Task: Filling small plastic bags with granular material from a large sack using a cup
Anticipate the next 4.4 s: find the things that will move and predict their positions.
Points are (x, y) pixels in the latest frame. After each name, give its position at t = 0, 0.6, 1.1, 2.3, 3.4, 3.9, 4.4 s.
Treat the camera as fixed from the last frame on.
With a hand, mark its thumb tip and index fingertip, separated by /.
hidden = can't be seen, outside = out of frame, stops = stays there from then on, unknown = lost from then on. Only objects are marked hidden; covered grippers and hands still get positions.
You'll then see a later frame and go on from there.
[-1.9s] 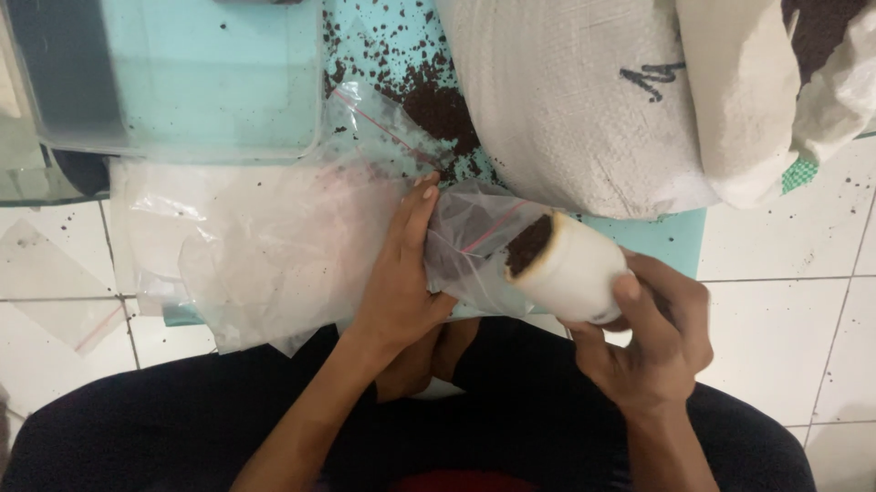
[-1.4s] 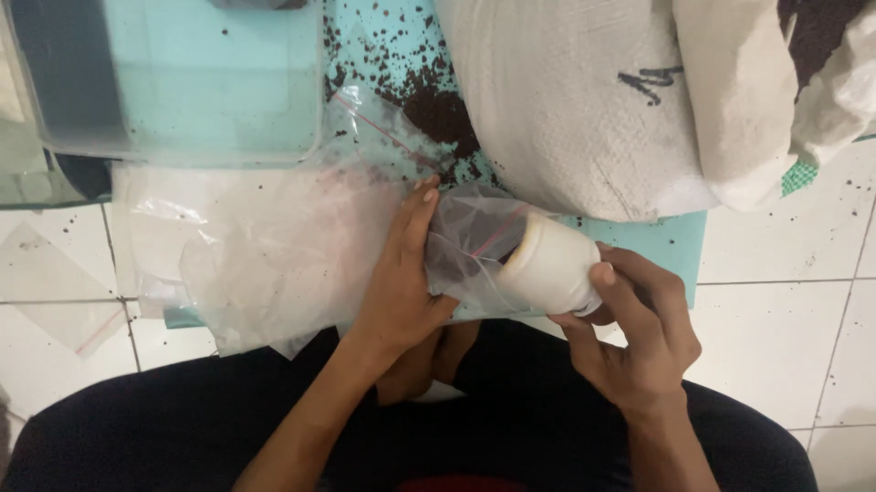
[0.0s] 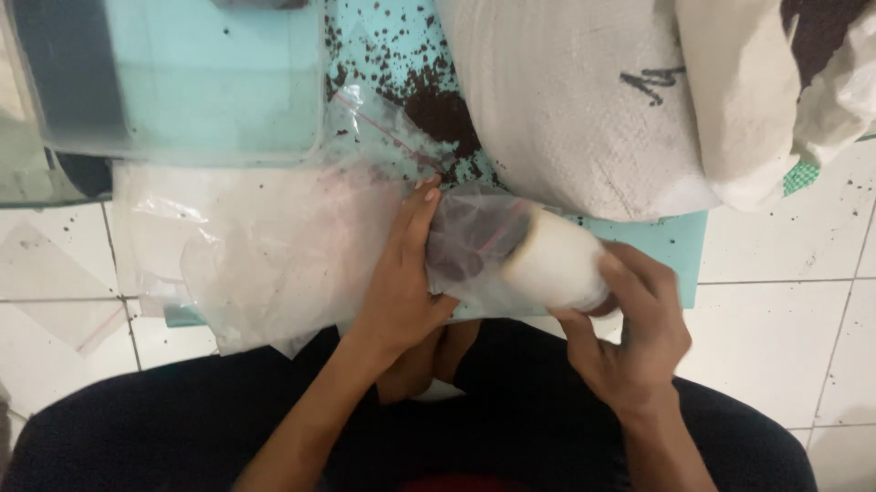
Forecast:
white plastic scoop cup: (558, 262) (559, 264) (548, 257) (544, 263) (529, 302) (541, 302) (533, 308)
clear zip bag with granules: (478, 247) (477, 246) (478, 247) (475, 249) (453, 234) (449, 255) (471, 271)
left hand: (477, 274)/(436, 193) (475, 272)/(434, 191) (475, 272)/(435, 193) (453, 284)/(451, 191) (438, 274)/(433, 199) (446, 300)/(443, 205) (446, 357)/(476, 210)
right hand: (564, 299)/(608, 262) (562, 303)/(619, 269) (550, 293)/(597, 251) (546, 296)/(584, 257) (543, 347)/(552, 293) (539, 352)/(566, 291) (527, 350)/(571, 302)

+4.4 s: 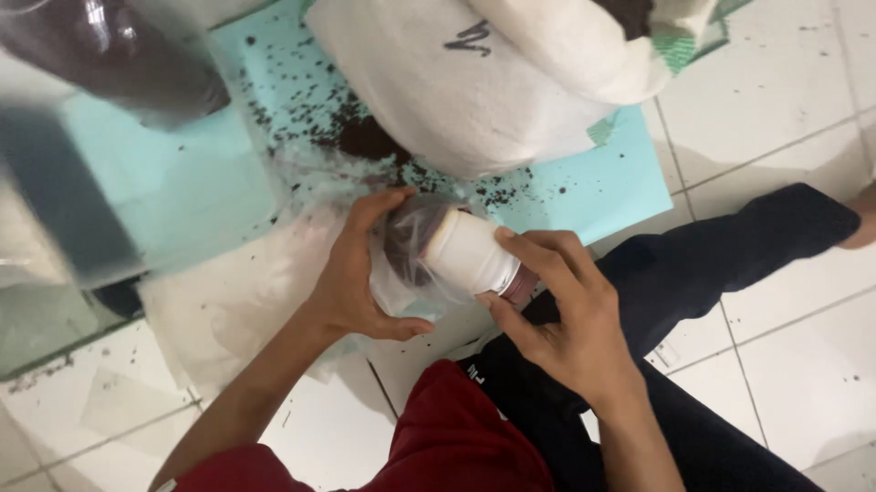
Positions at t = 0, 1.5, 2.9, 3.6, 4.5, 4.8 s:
white plastic scoop cup: (475, 256) (443, 232) (462, 232) (489, 220) (493, 220) (496, 222)
clear zip bag with granules: (419, 247) (396, 204) (410, 225) (415, 220) stops
left hand: (430, 327)/(398, 197) (360, 248)/(414, 169) (423, 268)/(414, 172) (421, 259)/(416, 165) stops
right hand: (488, 293)/(500, 237) (458, 277)/(469, 216) (472, 267)/(487, 199) (500, 254)/(520, 191) (505, 258)/(518, 189) (507, 257)/(526, 195)

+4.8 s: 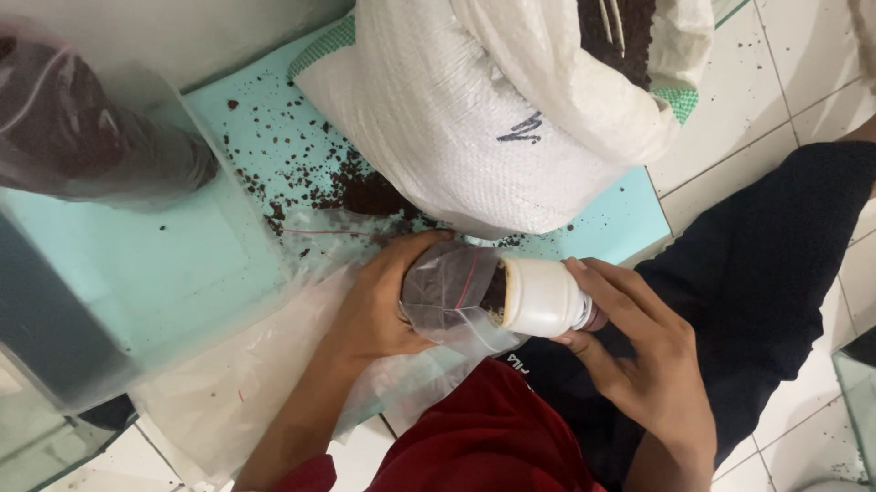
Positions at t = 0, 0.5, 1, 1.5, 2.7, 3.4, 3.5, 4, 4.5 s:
white plastic scoop cup: (543, 297) (485, 313) (555, 308) (559, 311) (546, 298) (548, 294) (539, 295) (541, 271) (750, 160)
left hand: (461, 327)/(444, 237) (458, 335)/(444, 238) (461, 334)/(444, 242) (461, 338)/(444, 246) (455, 320)/(423, 238) (452, 319)/(422, 237) (456, 321)/(419, 236) (458, 306)/(423, 236) (454, 328)/(423, 235)
right hand: (559, 331)/(572, 269) (508, 347)/(513, 281) (568, 345)/(589, 280) (576, 353)/(599, 283) (555, 341)/(581, 277) (563, 336)/(591, 268) (555, 338)/(580, 271) (523, 306)/(567, 267) (676, 188)/(787, 133)

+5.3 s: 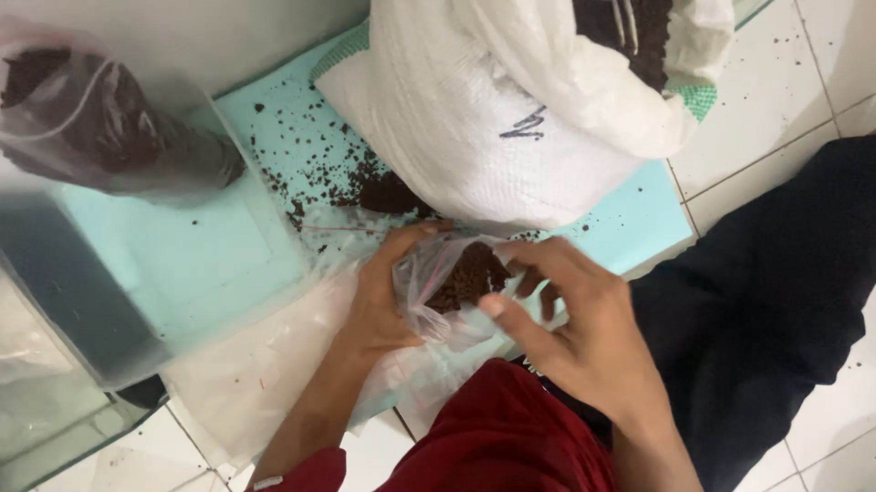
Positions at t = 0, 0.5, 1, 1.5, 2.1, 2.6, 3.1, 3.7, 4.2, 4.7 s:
white plastic scoop cup: (669, 72) (616, 15) outside outside outside outside (590, 276) (591, 295) (580, 302) (585, 307)
clear zip bag with granules: (454, 283) (468, 313) (476, 310) (479, 316) (467, 313) (468, 310) (475, 307) stops
left hand: (447, 331)/(433, 232) (485, 343)/(456, 240) (472, 307)/(460, 241) (471, 306)/(460, 242) (458, 291)/(451, 240) (434, 271)/(457, 239) (459, 296)/(457, 235) (465, 300)/(461, 238) (462, 297)/(460, 239) (456, 294)/(461, 240)
right hand: (486, 300)/(495, 254) (507, 290)/(506, 296) (625, 37)/outside (612, 13)/outside (530, 5)/outside (696, 27)/outside (583, 316)/(621, 237) (571, 312)/(603, 256) (557, 324)/(596, 266) (563, 340)/(593, 275)

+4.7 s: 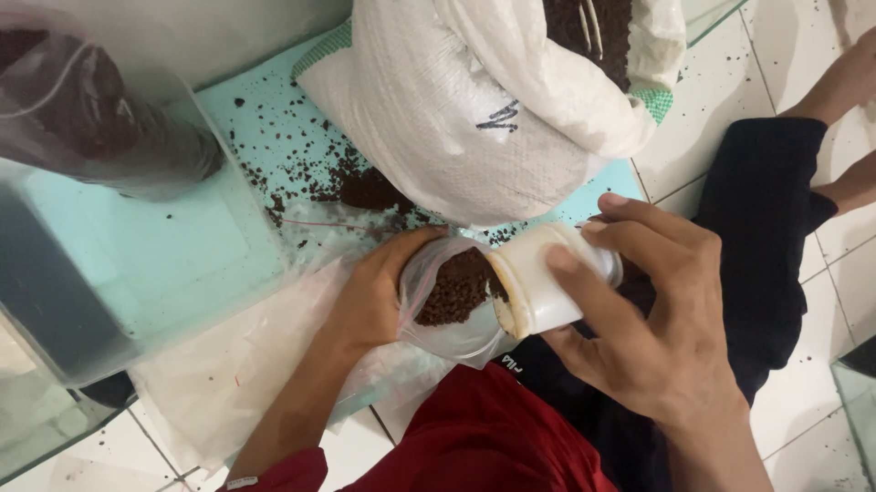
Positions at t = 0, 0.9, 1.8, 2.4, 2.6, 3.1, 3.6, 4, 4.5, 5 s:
white plastic scoop cup: (550, 277) (545, 288) (550, 298) (550, 300) (545, 299) (540, 301) (547, 301) (546, 301) (544, 307) (538, 306)
left hand: (432, 284)/(437, 232) (448, 306)/(440, 235) (448, 310)/(440, 234) (444, 299)/(441, 234) (447, 301)/(441, 235) (443, 304)/(441, 235) (446, 310)/(442, 236) (442, 297)/(440, 235) (451, 306)/(441, 235) (431, 281)/(440, 235)
right hand: (532, 315)/(559, 251) (529, 306)/(561, 266) (531, 318)/(546, 268) (524, 325)/(546, 273) (525, 319)/(549, 277) (529, 334)/(536, 275) (532, 329)/(544, 272) (533, 321)/(566, 281) (531, 330)/(562, 294) (539, 346)/(559, 306)

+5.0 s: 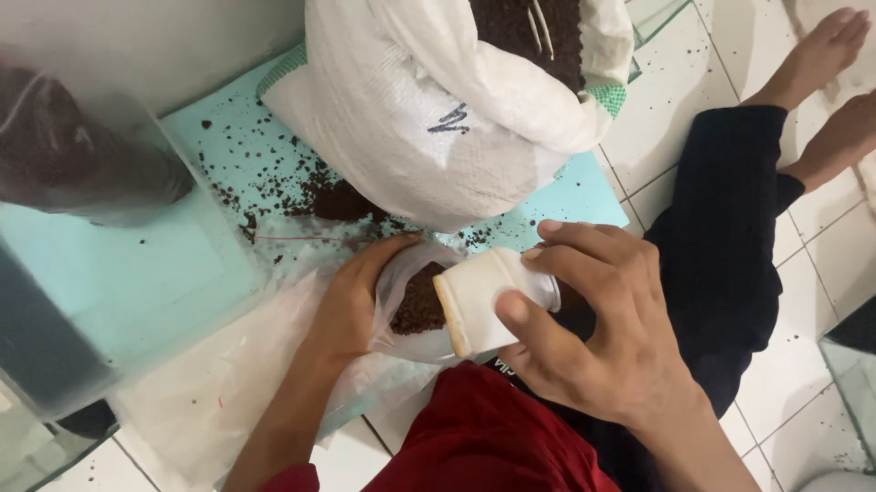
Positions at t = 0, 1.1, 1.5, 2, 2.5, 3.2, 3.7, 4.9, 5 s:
white plastic scoop cup: (493, 299) (501, 299) (499, 303) (500, 305) (508, 313) (505, 318) (517, 309) outside outside
clear zip bag with granules: (419, 301) (423, 302) (425, 302) (425, 301) (427, 303) (427, 304) (427, 305) (436, 320) (432, 317)
left hand: (406, 286)/(411, 240) (407, 284)/(412, 240) (406, 284)/(411, 239) (407, 291)/(411, 238) (406, 285)/(412, 240) (410, 284)/(413, 241) (407, 289)/(413, 242) (426, 303)/(414, 244) (427, 301)/(414, 243)
right hand: (499, 339)/(510, 297) (500, 324)/(498, 277) (498, 344)/(503, 285) (499, 340)/(530, 303) (507, 348)/(527, 294) (505, 346)/(524, 307) (533, 336)/(533, 258) (550, 29)/outside (497, 40)/outside

